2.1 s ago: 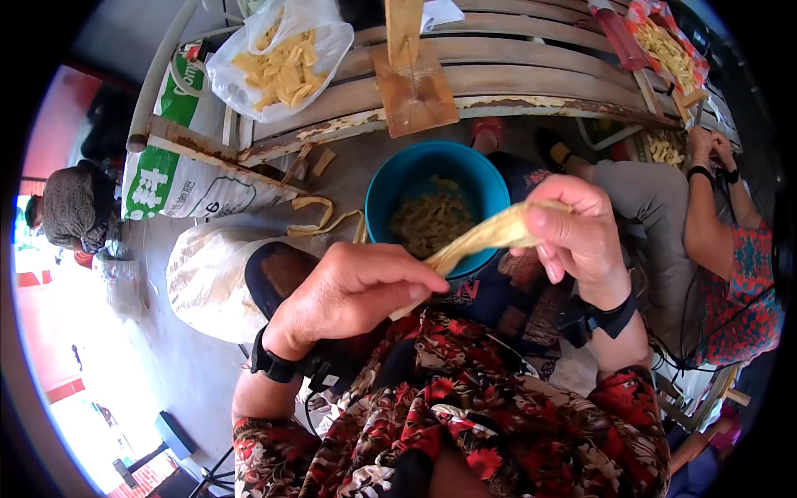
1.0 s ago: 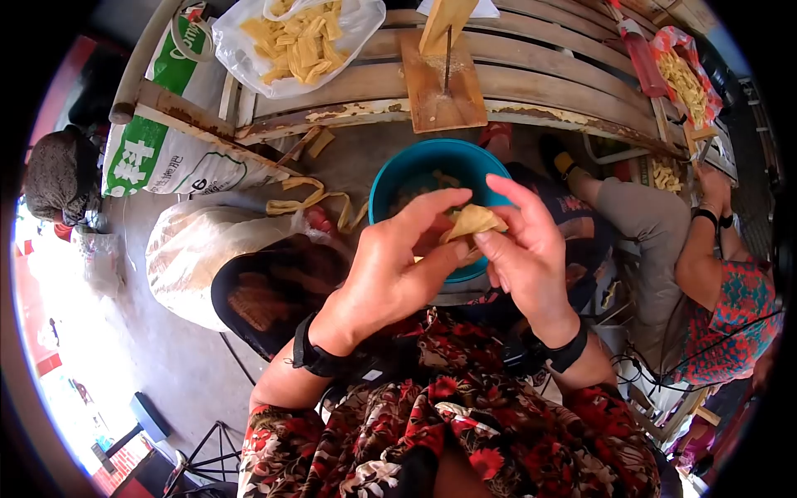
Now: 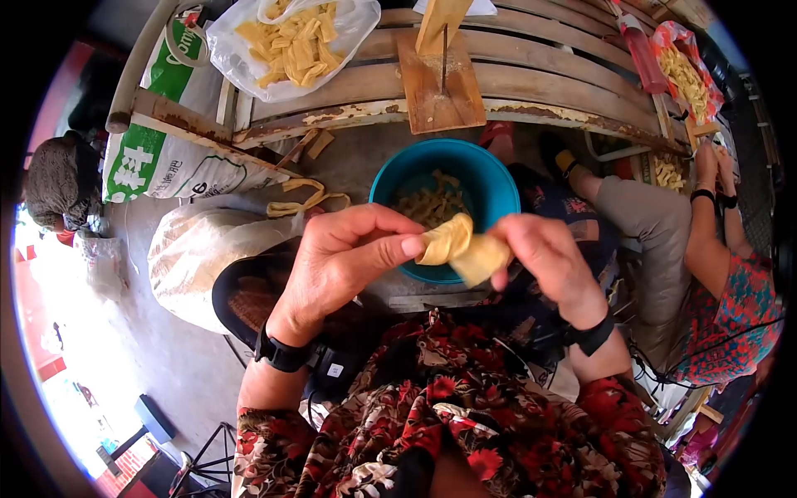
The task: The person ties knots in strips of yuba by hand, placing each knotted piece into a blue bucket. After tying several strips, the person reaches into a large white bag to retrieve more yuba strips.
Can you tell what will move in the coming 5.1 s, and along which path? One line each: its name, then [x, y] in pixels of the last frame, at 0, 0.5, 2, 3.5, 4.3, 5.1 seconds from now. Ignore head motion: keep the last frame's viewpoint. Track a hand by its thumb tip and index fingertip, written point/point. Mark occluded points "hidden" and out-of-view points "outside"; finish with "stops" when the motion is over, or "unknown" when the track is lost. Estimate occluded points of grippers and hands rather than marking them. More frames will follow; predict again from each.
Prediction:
long yellow yuba strip: [453, 244] [449, 296] [448, 151] [471, 217] [462, 228] [453, 239]
left hand: [414, 244]/[417, 235] [411, 288]/[403, 275] [437, 150]/[427, 151] [477, 222]/[468, 180] [445, 215]/[464, 213] [400, 242]/[396, 213]
right hand: [514, 223]/[490, 255] [475, 300]/[482, 333] [473, 147]/[476, 148] [482, 194]/[481, 192] [493, 227]/[465, 173] [491, 248]/[496, 273]

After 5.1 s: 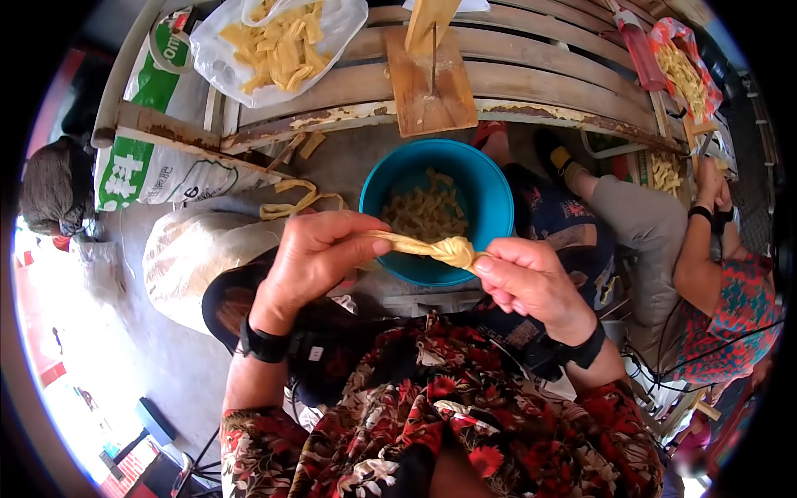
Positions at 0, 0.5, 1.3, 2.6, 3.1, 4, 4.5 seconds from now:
long yellow yuba strip: [442, 250] [450, 246] [428, 76] [452, 223] [438, 241] [479, 222] [429, 119]
left hand: [388, 253]/[384, 222] [405, 235]/[401, 237] [402, 83]/[390, 88] [436, 230]/[447, 191] [422, 221]/[427, 197] [435, 236]/[438, 206] [399, 117]/[394, 118]
right hand: [480, 260]/[486, 284] [514, 245]/[495, 274] [460, 71]/[467, 84] [470, 199]/[462, 217] [473, 245]/[444, 192] [516, 189]/[472, 227] [462, 120]/[463, 141]

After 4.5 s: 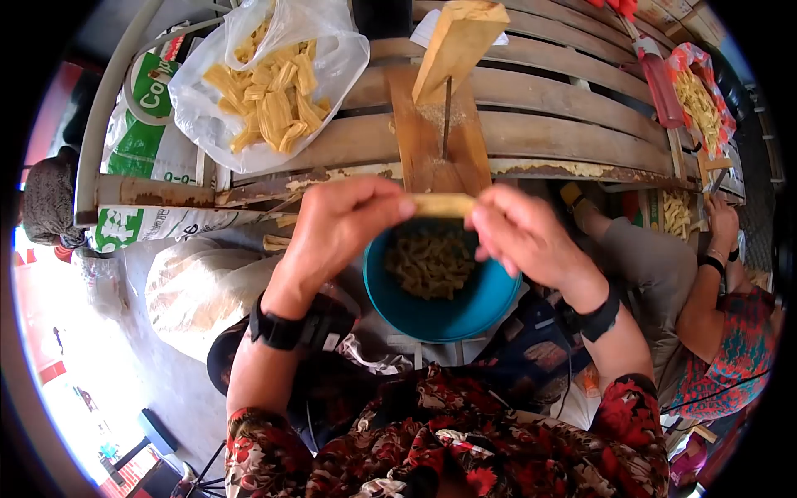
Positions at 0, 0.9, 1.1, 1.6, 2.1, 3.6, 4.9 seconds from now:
long yellow yuba strip: [440, 205] [516, 344] [457, 358] [459, 326] [436, 355] [421, 136] [456, 327]
left hand: [406, 204]/[399, 199] [472, 327]/[461, 305] [428, 354]/[459, 324] [450, 325]/[452, 303] [426, 344]/[452, 349] [415, 132]/[400, 137] [439, 333]/[438, 320]
right hand: [477, 211]/[475, 228] [579, 367]/[558, 350] [535, 347]/[508, 341] [468, 352]/[488, 285] [469, 362]/[462, 289] [476, 132]/[488, 149] [471, 350]/[490, 283]

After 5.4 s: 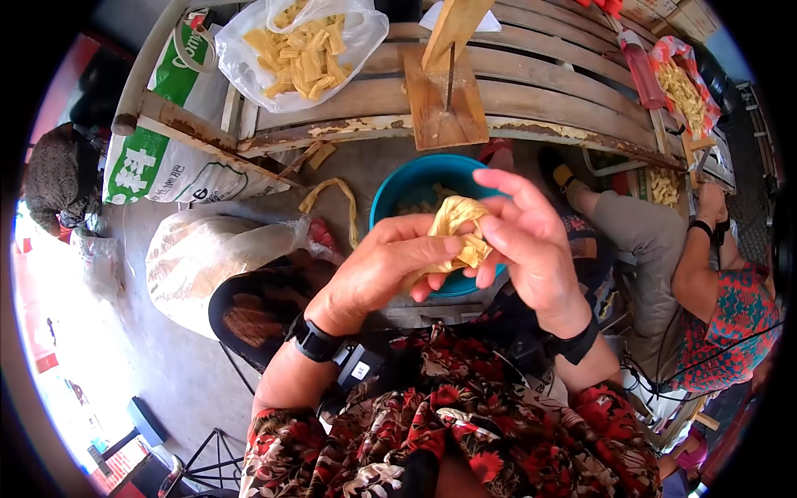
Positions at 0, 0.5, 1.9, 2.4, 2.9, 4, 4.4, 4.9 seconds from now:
long yellow yuba strip: [457, 229] [464, 227] [476, 142] [459, 239] [476, 233] [461, 218] [462, 222] [451, 85]
left hand: [457, 235]/[462, 255] [419, 239]/[416, 227] [466, 166]/[458, 132] [448, 237]/[463, 202] [465, 239]/[469, 217] [421, 227]/[421, 218] [457, 229]/[462, 212] [433, 89]/[421, 88]
right hand: [495, 210]/[477, 182] [526, 220]/[493, 259] [536, 100]/[509, 116] [506, 226]/[489, 235] [490, 243]/[498, 192] [519, 223]/[499, 243] [476, 216]/[465, 254] [475, 86]/[479, 88]

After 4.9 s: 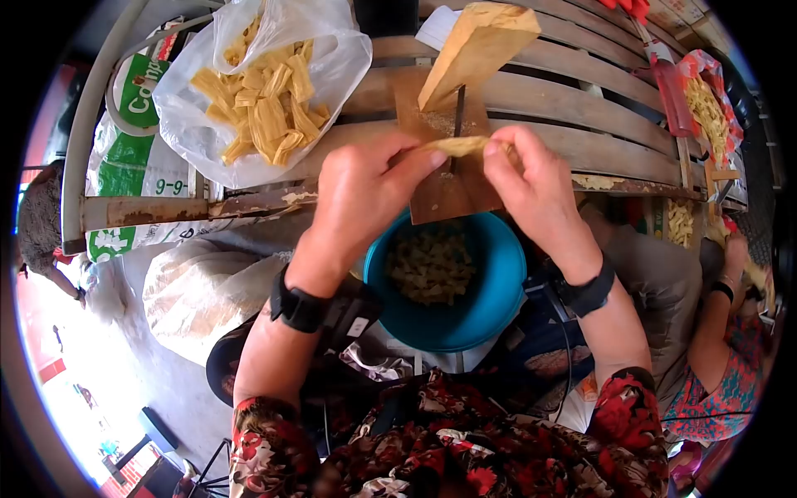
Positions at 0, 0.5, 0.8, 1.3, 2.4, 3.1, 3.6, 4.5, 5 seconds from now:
long yellow yuba strip: [457, 147] [501, 269] [484, 427] [460, 399] [448, 403] [452, 413] [469, 409] [458, 373] [453, 165]
left hand: [432, 157]/[417, 149] [483, 319]/[489, 273] [476, 393]/[472, 349] [464, 417]/[465, 379] [458, 409]/[488, 377] [399, 397]/[400, 351] [453, 416]/[467, 389] [434, 374]/[441, 360] [423, 176]/[408, 172]
right hand: [489, 151]/[493, 149] [586, 212]/[551, 204] [529, 458]/[499, 442] [491, 378]/[471, 385] [484, 394]/[494, 353] [493, 434]/[483, 440] [504, 405]/[483, 419] [473, 389]/[460, 397] [488, 169]/[497, 173]

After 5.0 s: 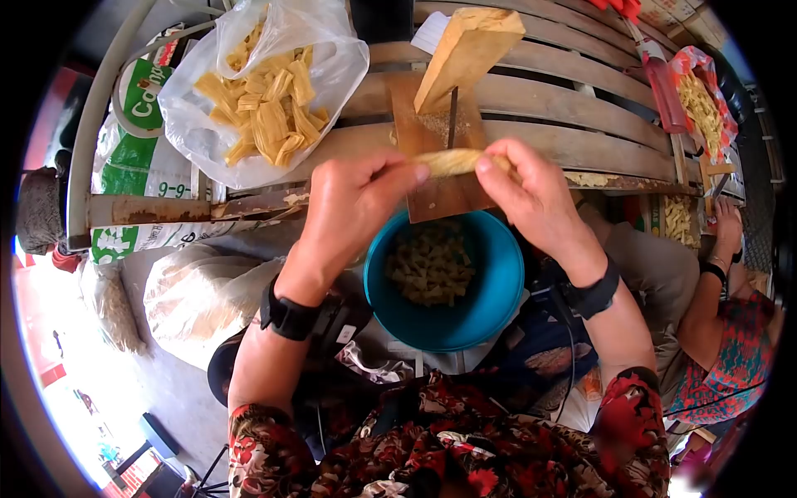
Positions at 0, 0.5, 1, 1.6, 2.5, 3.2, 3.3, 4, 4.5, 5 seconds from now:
long yellow yuba strip: [448, 163] [487, 250] [445, 367] [469, 377] [488, 371] [445, 153] [425, 149] [447, 404] [450, 385] [446, 361]
left hand: [420, 173]/[406, 171] [479, 293]/[480, 245] [445, 360]/[451, 341] [455, 360]/[459, 325] [435, 374]/[434, 361] [418, 149]/[404, 153] [413, 148]/[398, 154] [429, 369]/[445, 333] [440, 354]/[439, 344] [426, 335]/[440, 312]
right hand: [481, 165]/[491, 170] [548, 203]/[517, 212] [511, 357]/[494, 354] [504, 383]/[487, 327] [534, 352]/[496, 332] [473, 153]/[489, 164] [479, 158]/[496, 161] [499, 433]/[489, 416] [481, 394]/[496, 349] [488, 378]/[487, 358]

